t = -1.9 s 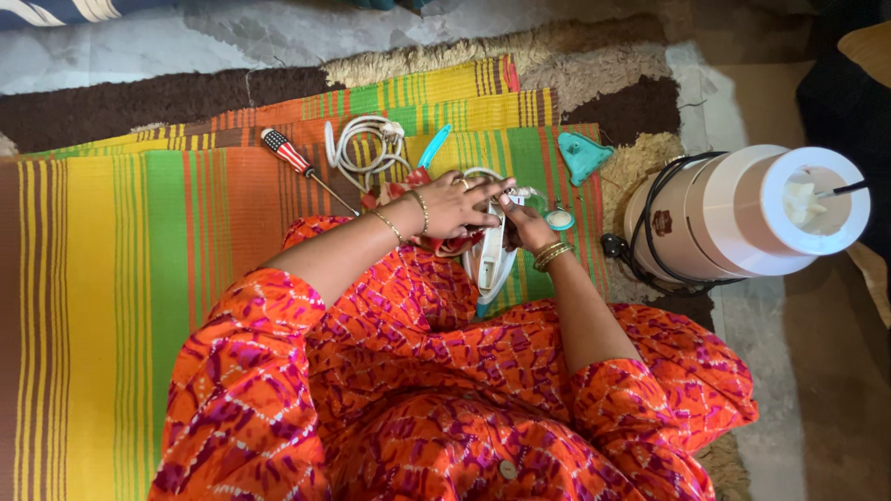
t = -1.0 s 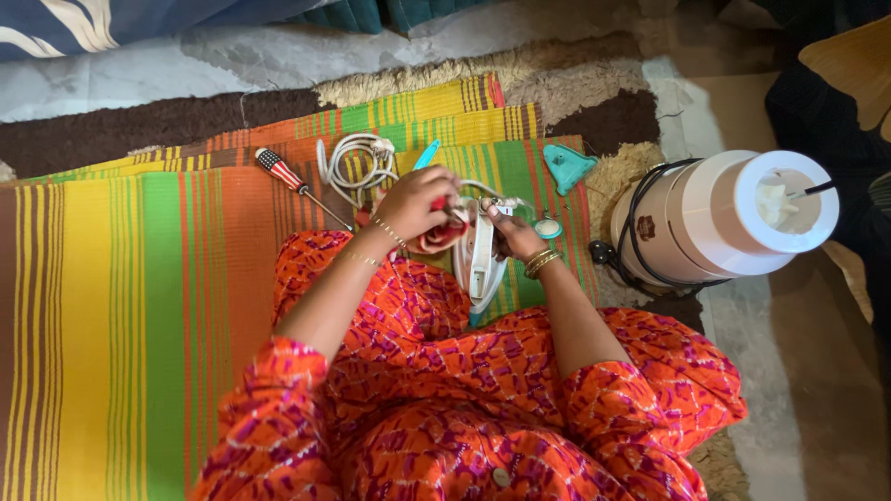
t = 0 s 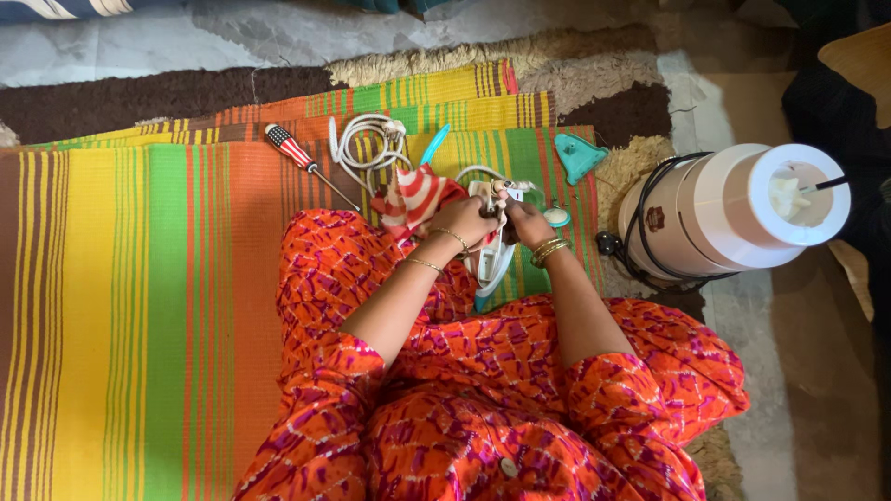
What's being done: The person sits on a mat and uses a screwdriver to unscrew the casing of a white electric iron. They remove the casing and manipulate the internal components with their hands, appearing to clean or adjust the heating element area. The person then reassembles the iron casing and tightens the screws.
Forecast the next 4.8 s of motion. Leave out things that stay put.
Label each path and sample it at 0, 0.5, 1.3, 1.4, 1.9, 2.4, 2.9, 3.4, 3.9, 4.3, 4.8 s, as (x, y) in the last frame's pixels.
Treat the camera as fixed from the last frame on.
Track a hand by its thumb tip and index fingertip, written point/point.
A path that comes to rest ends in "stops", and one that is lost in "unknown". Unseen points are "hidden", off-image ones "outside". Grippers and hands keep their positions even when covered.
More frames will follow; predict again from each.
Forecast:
white electric iron: (491, 250) (492, 251) (488, 256) (488, 257) (483, 244) (480, 232) (488, 222) stops
red and white striped cloth: (415, 202) (415, 202) (415, 202) (415, 202) (415, 202) (415, 202) (415, 202) (415, 202) (415, 202) (415, 202) (471, 225)
small brown sandpaper piece: (487, 207) (491, 214) (500, 215) (502, 217) (459, 205) (447, 202) (466, 213) (479, 207) (477, 214) (484, 210) hidden
left hand: (496, 223)/(481, 211) (499, 225)/(482, 194) (504, 222)/(485, 201) (506, 221)/(487, 208) (455, 210)/(458, 214) (460, 209)/(446, 210) (480, 224)/(468, 223) (481, 218)/(476, 203) (465, 204)/(468, 216) (486, 231)/(475, 230) (479, 213)/(487, 199)
right hand: (505, 197)/(500, 217) (501, 199)/(499, 223) (509, 195)/(513, 212) (511, 196)/(515, 215) (507, 199)/(508, 222) (503, 197)/(501, 225) (491, 224)/(498, 196) (491, 211)/(497, 222) (492, 205)/(500, 222) (513, 190)/(513, 203) (462, 239)/(467, 235)

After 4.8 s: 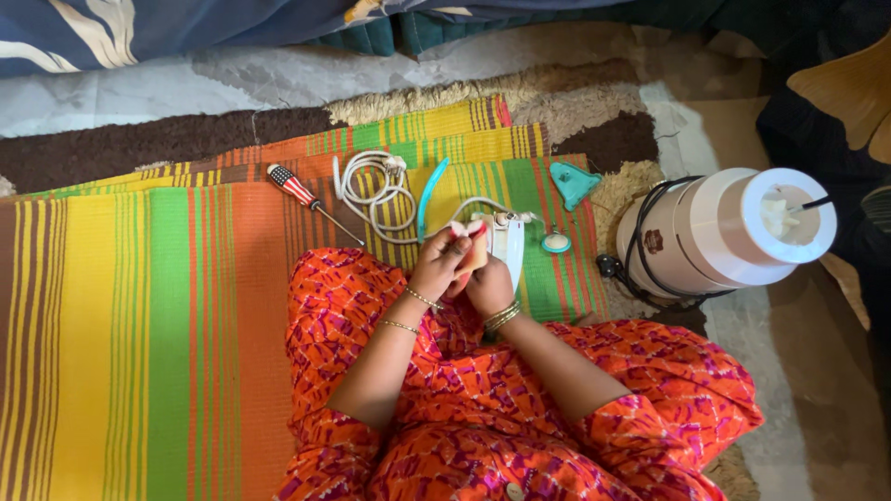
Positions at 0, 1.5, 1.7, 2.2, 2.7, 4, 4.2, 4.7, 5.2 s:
white electric iron: (507, 250) (507, 246) (509, 247) (502, 246) (498, 240) (488, 237) (491, 239) (490, 242) (483, 246)
red and white striped cloth: (468, 250) (422, 236) (421, 234) (426, 243) (428, 243) (431, 254) (431, 257) (433, 267) (432, 275)
left hand: (476, 241)/(482, 226) (479, 234)/(476, 229) (479, 228)/(478, 224) (469, 254)/(471, 248) (465, 263)/(468, 251) (472, 264)/(470, 259) (470, 267)/(469, 265) (471, 277)/(465, 278) (471, 311)/(471, 306)
right hand: (459, 265)/(464, 260) (502, 223)/(502, 252) (498, 222)/(497, 248) (512, 219)/(478, 240) (513, 215)/(474, 239) (503, 219)/(480, 246) (503, 219)/(478, 245) (503, 220)/(474, 239) (506, 220)/(480, 244)

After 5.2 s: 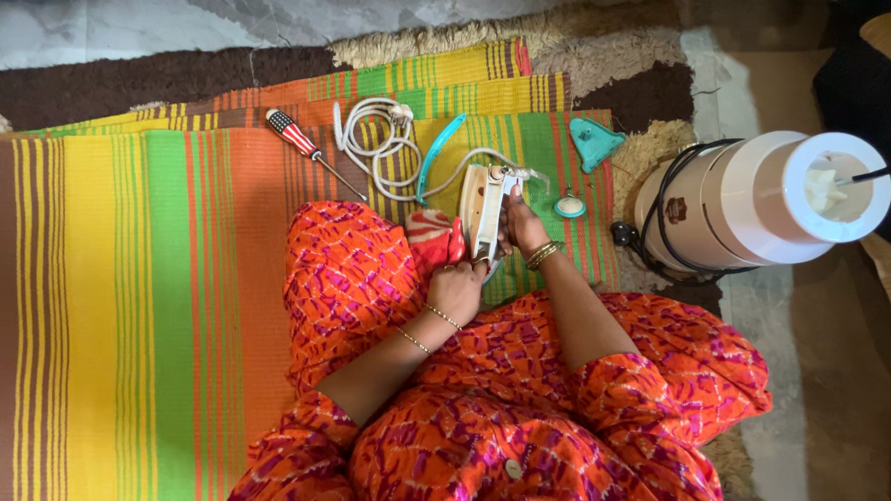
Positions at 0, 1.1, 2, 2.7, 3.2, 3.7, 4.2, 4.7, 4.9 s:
white electric iron: (484, 217) (488, 215) (489, 218) (489, 214) (483, 210) (498, 208) (496, 193) stops
left hand: (473, 280)/(473, 274) (470, 264)/(475, 254) (463, 273)/(467, 265) (470, 275)/(473, 266) (477, 265)/(475, 267) (441, 188)/(437, 170) (444, 201)/(437, 187) (448, 195)/(439, 181) (448, 194)/(439, 182)
right hand: (518, 185)/(488, 210) (502, 190)/(501, 215) (490, 205)/(489, 212) (492, 205)/(492, 215) (489, 207)/(495, 214) (510, 197)/(518, 200) (591, 177)/(588, 174) (565, 205)/(575, 208) (563, 196)/(574, 202)

